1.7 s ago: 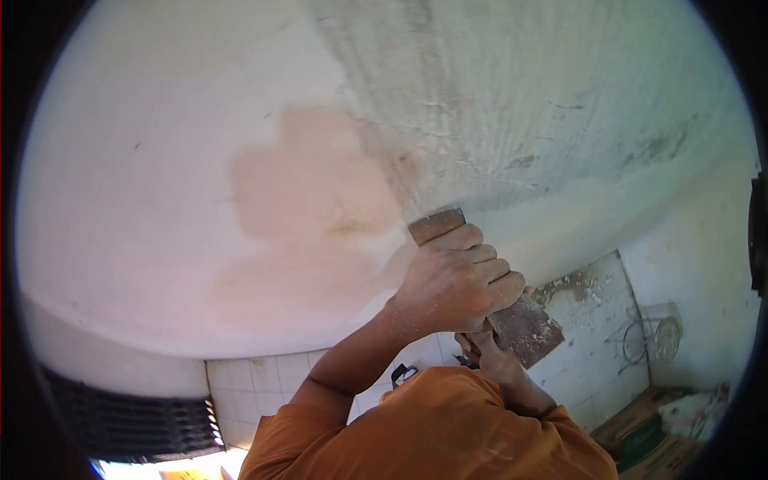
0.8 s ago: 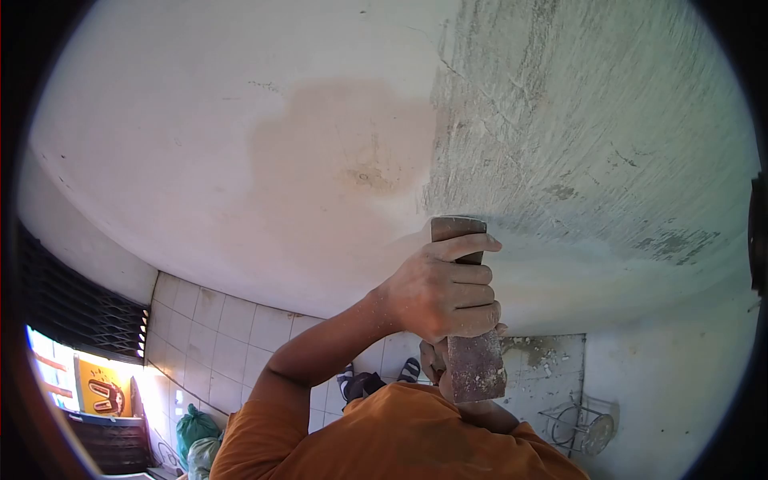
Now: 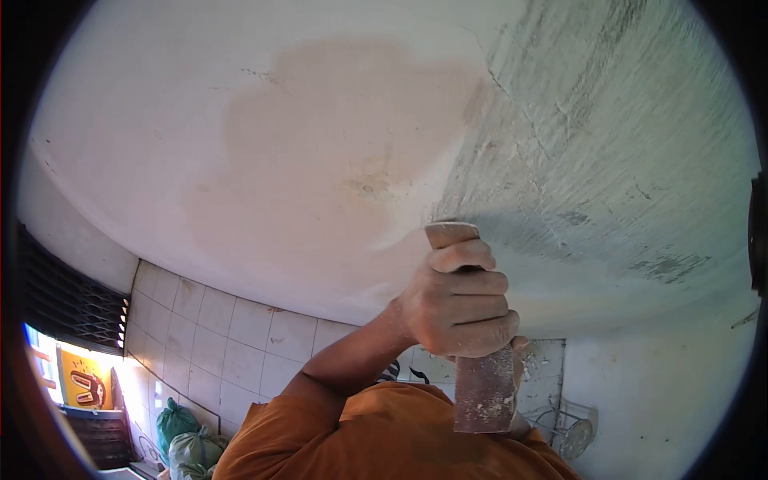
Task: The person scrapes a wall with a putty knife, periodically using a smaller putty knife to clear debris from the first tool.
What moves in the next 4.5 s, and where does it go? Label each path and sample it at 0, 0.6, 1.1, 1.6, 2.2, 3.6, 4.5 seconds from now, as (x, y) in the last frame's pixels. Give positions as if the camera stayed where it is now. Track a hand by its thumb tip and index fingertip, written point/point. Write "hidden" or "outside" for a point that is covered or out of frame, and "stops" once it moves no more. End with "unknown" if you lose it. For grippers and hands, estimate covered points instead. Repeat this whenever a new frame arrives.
large rusty putty knife: (457, 264) (459, 250) (454, 265) (460, 265) (476, 255) (504, 226) (505, 210)
smaller paint-flecked putty knife: (484, 378) (493, 370) (480, 380) (479, 383) (493, 394) (549, 395) (559, 396)
left hand: (509, 330)/(497, 316) (510, 333)/(481, 318) (502, 348)/(473, 333) (504, 341)/(479, 326) (523, 344)/(496, 326) (548, 340)/(522, 314) (556, 318)/(543, 303)
right hand: (453, 359)/(475, 338) (438, 367)/(452, 349) (414, 368)/(424, 353) (417, 370)/(422, 358) (426, 367)/(424, 352) (534, 341)/(452, 348) (497, 331)/(442, 374)

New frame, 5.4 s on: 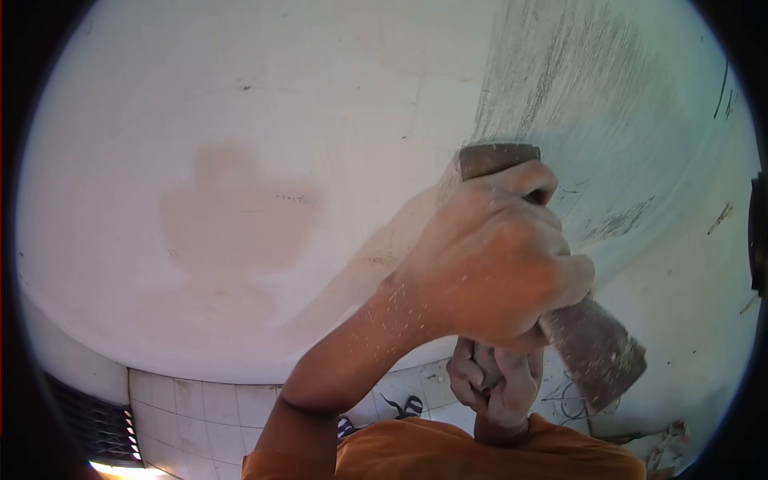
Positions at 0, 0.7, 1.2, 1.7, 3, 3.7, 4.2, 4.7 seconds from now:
large rusty putty knife: (496, 222) (479, 237) (494, 216) (448, 383) (427, 367) (426, 316) (426, 306) (423, 310)
smaller paint-flecked putty knife: (582, 338) (556, 345) (579, 317) (391, 405) (405, 431) (388, 388) (388, 380) (391, 382)
left hand: (532, 313)/(534, 296) (530, 318)/(526, 303) (530, 300)/(546, 275) (400, 404)/(398, 418) (438, 426)/(429, 420) (417, 389)/(415, 374) (416, 376)/(414, 372) (415, 377)/(416, 375)
right hand: (516, 335)/(469, 317) (480, 341)/(459, 337) (504, 328)/(468, 323) (437, 408)/(431, 400) (408, 405)/(422, 381) (404, 355)/(421, 342) (408, 347)/(430, 334) (409, 353)/(429, 340)

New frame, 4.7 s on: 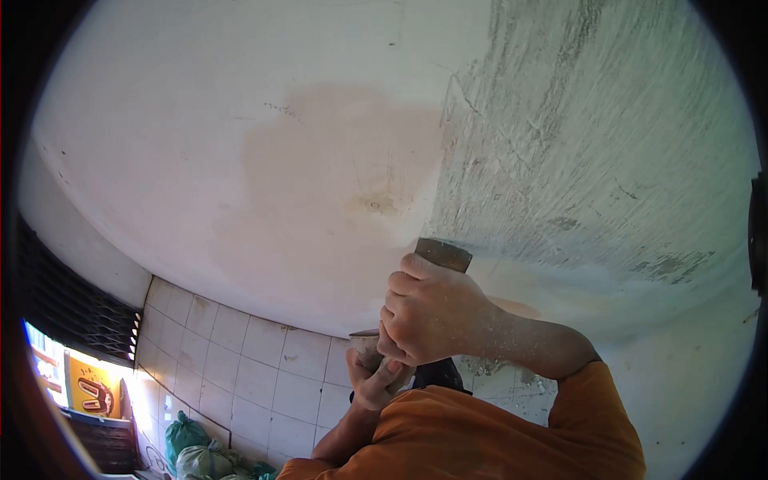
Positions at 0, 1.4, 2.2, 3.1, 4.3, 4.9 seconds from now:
large rusty putty knife: (428, 288) (429, 262) (431, 274) (434, 257) (441, 229) (447, 209)
smaller paint-flecked putty knife: (367, 353) (353, 340) (363, 352) (355, 340) (351, 326) (339, 320)
left hand: (393, 357)/(398, 355) (384, 350)/(394, 335) (393, 358)/(400, 347) (383, 362)/(398, 334) (378, 348)/(393, 346) (370, 345)/(393, 333)
right hand: (394, 329)/(421, 322) (382, 315)/(412, 307) (394, 322)/(420, 319) (381, 312)/(412, 308) (381, 295)/(416, 294) (379, 289)/(417, 287)

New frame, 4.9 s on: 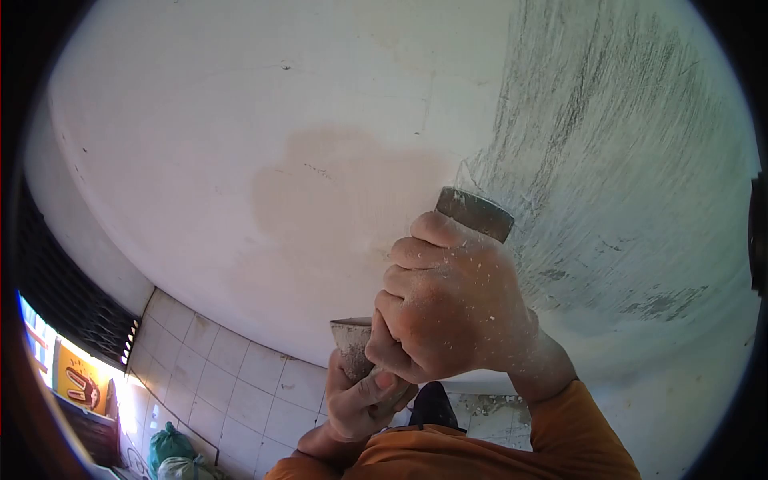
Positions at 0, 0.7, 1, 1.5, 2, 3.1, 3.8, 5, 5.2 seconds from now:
large rusty putty knife: (452, 262) (447, 278) (450, 271) (448, 270) (456, 266) (476, 270) (457, 294) (420, 357) (425, 342)
smaller paint-flecked putty knife: (354, 350) (359, 359) (359, 361) (354, 357) (357, 355) (380, 344) (378, 364) (378, 398) (381, 388)
left hand: (380, 373)/(399, 365) (380, 373)/(401, 367) (377, 374)/(405, 366) (370, 373)/(404, 356) (381, 382)/(410, 362) (389, 364)/(416, 369) (404, 380)/(416, 359) (392, 405)/(408, 390) (402, 395)/(413, 380)
right hand: (391, 326)/(423, 326) (394, 331)/(426, 329) (398, 330)/(433, 326) (397, 330)/(431, 328) (403, 319)/(433, 317) (411, 316)/(450, 316) (407, 337)/(432, 329) (388, 386)/(408, 372) (390, 371)/(418, 357)

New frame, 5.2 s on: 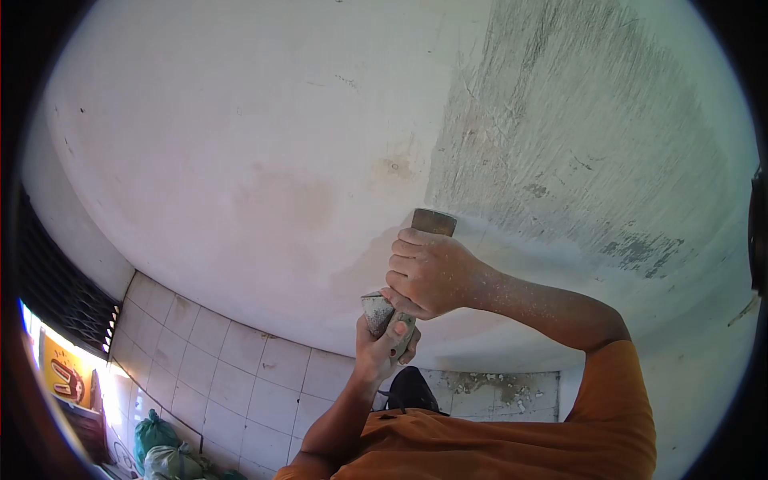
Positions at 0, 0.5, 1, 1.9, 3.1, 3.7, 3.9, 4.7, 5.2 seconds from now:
large rusty putty knife: (420, 266) (424, 247) (424, 259) (425, 261) (427, 247) (424, 243) stops
smaller paint-flecked putty knife: (377, 318) (370, 302) (371, 313) (373, 319) (370, 306) (364, 300) stops
left hand: (400, 321)/(407, 311) (396, 307)/(401, 304) (394, 322)/(399, 313) (403, 319)/(403, 310) (401, 310)/(403, 309) (395, 305)/(400, 301) (391, 313)/(396, 304) stops
right hand: (387, 297)/(413, 283) (388, 278)/(413, 269) (389, 288)/(414, 282) (394, 290)/(413, 284) (394, 281)/(418, 275) (391, 276)/(414, 272) (388, 272)/(412, 270) (391, 268)/(414, 263) (392, 277)/(418, 272)

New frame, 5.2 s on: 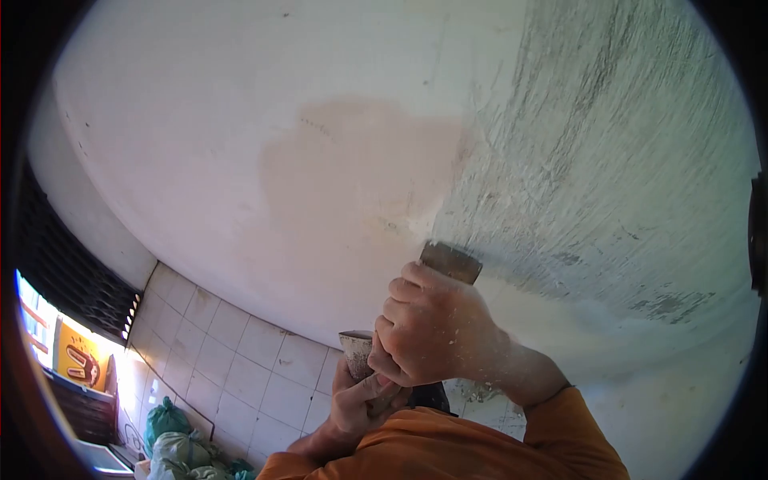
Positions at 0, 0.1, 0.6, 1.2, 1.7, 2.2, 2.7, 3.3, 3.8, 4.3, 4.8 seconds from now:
large rusty putty knife: (432, 300) (432, 298) (429, 282) (428, 280) (433, 270) (436, 267) (438, 273) (446, 257) (456, 228) (449, 209) (441, 230)
smaller paint-flecked putty knife: (356, 358) (356, 360) (350, 349) (348, 348) (344, 345) (344, 343) (353, 350) (354, 342) (349, 326) (335, 321) (340, 335)
left hand: (383, 376)/(397, 365) (386, 379)/(396, 364) (376, 366)/(388, 349) (380, 368)/(389, 352) (367, 366)/(386, 348) (377, 364)/(392, 345) (379, 360)/(399, 349) (382, 360)/(403, 342) (383, 356)/(407, 337) (367, 357)/(394, 339) (367, 364)/(394, 344)
right hand: (389, 344)/(419, 340) (385, 341)/(413, 338) (377, 333)/(408, 328) (380, 326)/(409, 323) (376, 321)/(414, 318) (375, 321)/(412, 316) (387, 325)/(420, 321) (385, 317)/(421, 310) (389, 308)/(429, 298) (377, 300)/(424, 293) (379, 309)/(428, 304)

